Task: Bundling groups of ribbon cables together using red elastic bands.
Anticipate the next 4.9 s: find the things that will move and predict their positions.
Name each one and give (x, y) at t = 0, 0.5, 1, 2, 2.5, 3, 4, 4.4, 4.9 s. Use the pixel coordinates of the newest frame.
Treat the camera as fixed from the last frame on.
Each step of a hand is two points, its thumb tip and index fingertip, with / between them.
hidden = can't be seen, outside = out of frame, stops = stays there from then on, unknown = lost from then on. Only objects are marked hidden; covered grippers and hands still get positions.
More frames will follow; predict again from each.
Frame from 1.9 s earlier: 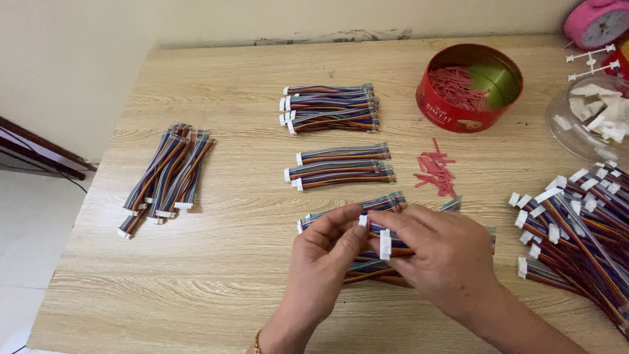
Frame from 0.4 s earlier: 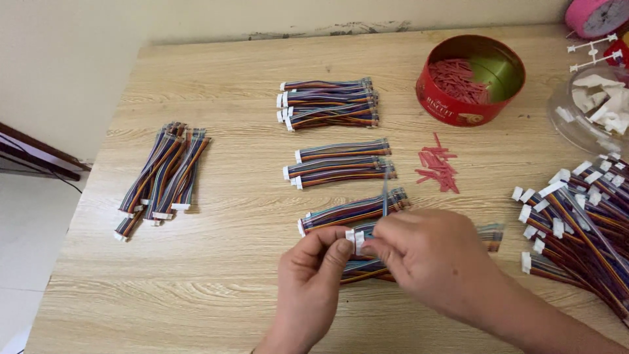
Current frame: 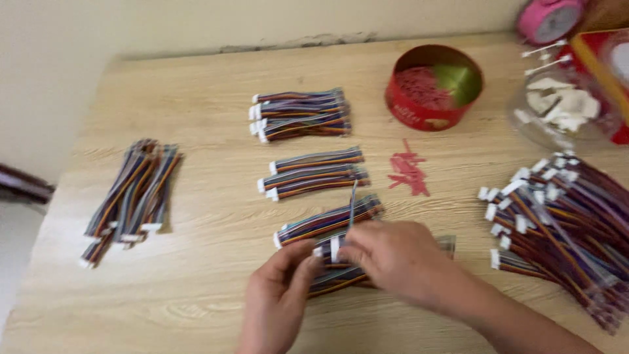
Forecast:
rainbow ribbon cable with white connector: (395, 248) (431, 142) (396, 196) (431, 146) (432, 137) (434, 224) (392, 247) (394, 253) (407, 248)
rainbow ribbon cable with white connector: (349, 226) (319, 220) (322, 223) (334, 224) (334, 224) (334, 224) hidden hidden hidden
rainbow ribbon cable with white connector: (309, 175) (309, 175) (309, 175) (309, 175) (315, 175) (300, 178) (380, 211) (383, 226) (395, 220)
small red band: hidden hidden hidden hidden hidden (382, 209) hidden hidden (339, 235)
left hand: (311, 259)/(312, 246) (285, 224)/(275, 216) (292, 248)/(294, 226) (278, 220)/(274, 201) (277, 194)/(268, 184) (266, 197)/(264, 192) (326, 236)/(326, 221) (329, 241)/(322, 221) (331, 246)/(330, 226)
right hand: (346, 248)/(357, 239) (399, 143)/(418, 143) (370, 198)/(340, 192) (403, 148)/(420, 144) (412, 137)/(424, 132) (401, 208)/(391, 208) (350, 263)/(340, 221) (350, 271)/(335, 229) (362, 269)/(344, 229)

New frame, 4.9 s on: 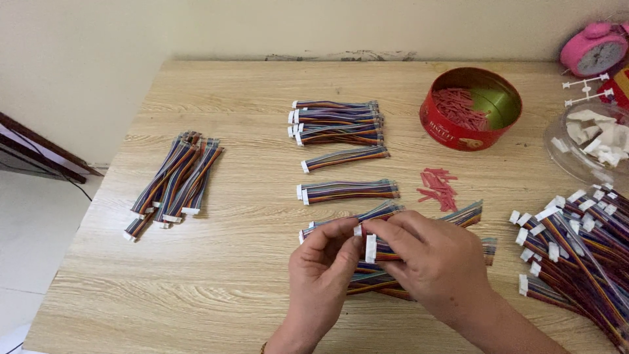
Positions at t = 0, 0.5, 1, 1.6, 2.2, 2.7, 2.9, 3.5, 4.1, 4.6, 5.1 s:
rainbow ribbon cable with white connector: (430, 250) (428, 256) (423, 247) (421, 248) (433, 264) (429, 265) (432, 258) (429, 257) (432, 251) (434, 261) (433, 257)
rainbow ribbon cable with white connector: (421, 223) (411, 233) (404, 230) (405, 234) (413, 242) (413, 240) (414, 237) (411, 237) (414, 236) (419, 242) (416, 238)
small red band: (365, 231) hidden hidden hidden hidden hidden hidden hidden (368, 241) stops
left hand: (355, 241)/(356, 222) (364, 250)/(361, 228) (363, 242)/(362, 224) (360, 243)/(363, 225) (360, 255)/(354, 216) (362, 248)/(357, 230) (358, 248)/(352, 217) (363, 245)/(356, 221) (363, 250)/(366, 226) (365, 258)/(371, 238) (368, 251)/(374, 233)
right hand: (384, 266)/(371, 225) (385, 279)/(369, 238) (376, 260)/(371, 231) (375, 263)/(369, 233) (378, 288)/(365, 245) (372, 285)/(363, 244) (382, 284)/(368, 236) (381, 278)/(368, 236) (390, 270)/(375, 231) (381, 285)/(373, 242) (384, 284)/(373, 239)

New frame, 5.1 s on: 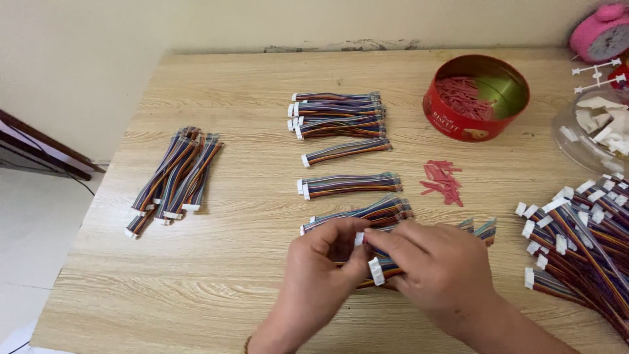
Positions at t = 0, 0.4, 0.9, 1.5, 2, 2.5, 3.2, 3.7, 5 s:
rainbow ribbon cable with white connector: (435, 253) (440, 251) (433, 250) (434, 247) (435, 247) (434, 240) (431, 246) (485, 158) (469, 156)
rainbow ribbon cable with white connector: (418, 233) (423, 232) (411, 227) (410, 225) (408, 228) (393, 210) (390, 219) (377, 229) (377, 229)
small red band: (366, 240) (366, 237) (366, 234) (366, 240) (368, 240) (352, 228) hidden hidden hidden
left hand: (368, 247)/(374, 229) (366, 244)/(372, 223) (361, 243)/(366, 224) (356, 241)/(360, 225) (361, 237)/(367, 229) (343, 226)/(351, 220) (352, 246)/(355, 236) (300, 209)/(295, 192) (293, 206)/(293, 198)
right hand: (385, 280)/(373, 235) (388, 278)/(378, 229) (386, 277)/(373, 229) (394, 266)/(370, 227) (394, 268)/(366, 223) (384, 253)/(388, 224) (377, 249)/(393, 248) (455, 157)/(463, 154) (444, 162)/(456, 157)

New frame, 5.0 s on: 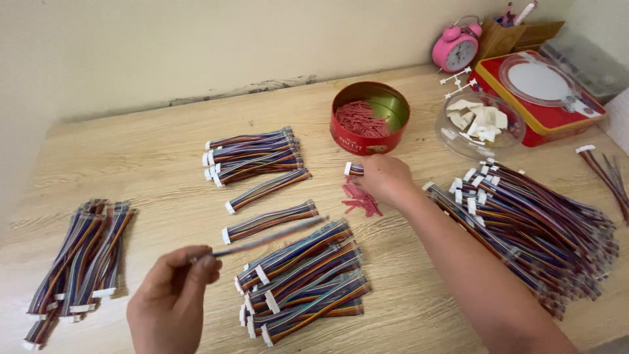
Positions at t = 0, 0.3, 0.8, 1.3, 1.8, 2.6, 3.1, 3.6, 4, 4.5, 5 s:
rainbow ribbon cable with white connector: (371, 173) (371, 174) (366, 178) (376, 190) (355, 236) (339, 297) (356, 301) (356, 305) (335, 282) (310, 277) (306, 274)
rainbow ribbon cable with white connector: (263, 239) (273, 262) (271, 236) (279, 235) (229, 248) (203, 244) (202, 243) (218, 242) (256, 241) (293, 241) (291, 235)
small red band: hidden hidden hidden (339, 188) (332, 205) hidden hidden hidden (301, 287) (289, 280) (277, 272)
left hand: (207, 260)/(206, 251) (215, 287)/(211, 275) (227, 281)/(233, 271) (230, 272)/(238, 264) (190, 290)/(200, 283) (165, 291)/(172, 283) (154, 295)/(161, 287) (174, 289)/(181, 279) (217, 283)/(224, 273) (249, 278)/(256, 270) (251, 269)/(258, 261)
right hand: (352, 182)/(362, 175) (348, 182)/(359, 172) (347, 186)/(362, 174) (352, 194)/(361, 188) (331, 240)/(332, 230) (315, 312)/(302, 290) (333, 318)/(322, 298) (328, 325)/(314, 305) (309, 300)/(308, 289) (280, 277)/(280, 270) (285, 280)/(278, 261)

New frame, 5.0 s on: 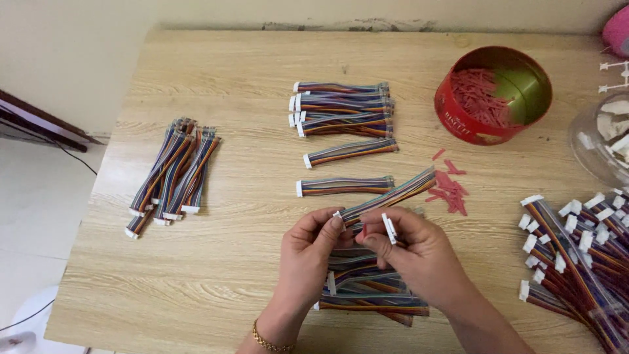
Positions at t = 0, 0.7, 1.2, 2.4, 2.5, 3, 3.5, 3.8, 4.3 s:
rainbow ribbon cable with white connector: (395, 241) (399, 238) (400, 244) (502, 251) (517, 252) (405, 256) (413, 256) (422, 252) (419, 260)
rainbow ribbon cable with white connector: (387, 198) (397, 200) (406, 218) (405, 220) (406, 210) (428, 224) (419, 220) (432, 219) (435, 231)
left hand: (337, 220)/(343, 213) (335, 218)/(337, 205) (347, 229)/(350, 219) (338, 216)/(341, 205) (340, 217)/(342, 206) (354, 236)/(347, 211) (355, 240)/(350, 215) (354, 238)/(356, 224) (362, 237)/(358, 217)
right hand: (371, 240)/(367, 220) (374, 243)/(370, 220) (371, 258)/(358, 216) (469, 252)/(478, 238) (463, 240)/(496, 198) (391, 265)/(361, 221) (385, 265)/(358, 227) (378, 268)/(363, 228) (378, 268)/(363, 233)

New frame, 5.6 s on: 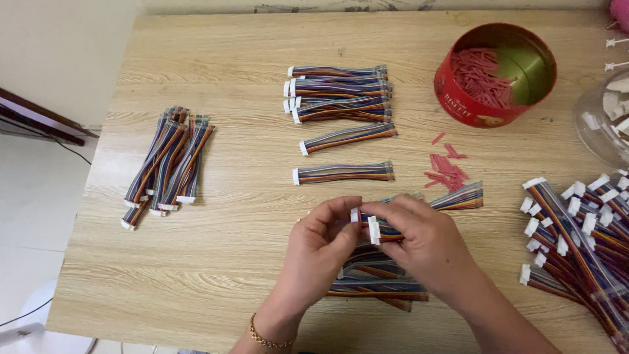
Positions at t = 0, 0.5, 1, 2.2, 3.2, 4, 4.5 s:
rainbow ribbon cable with white connector: (413, 232) (414, 250) (409, 241) (439, 248) (461, 133) (455, 194) (420, 228)
rainbow ribbon cable with white connector: (421, 206) (433, 220) (423, 211) (409, 212) (396, 261) stops
rainbow ribbon cable with white connector: (344, 173) (344, 173) (344, 173) (344, 173) (344, 173) (365, 166) (410, 167)
left hand: (353, 224)/(360, 202) (357, 230)/(360, 203) (356, 228)/(361, 201) (356, 241)/(363, 226) (296, 193)/(292, 176) (320, 184)/(319, 174) (342, 195)/(344, 186)
right hand: (380, 250)/(365, 206) (386, 256)/(364, 217) (382, 250)/(363, 212) (378, 245)/(390, 241) (437, 135)/(439, 125) (422, 173)/(414, 160) (387, 211)/(383, 209)

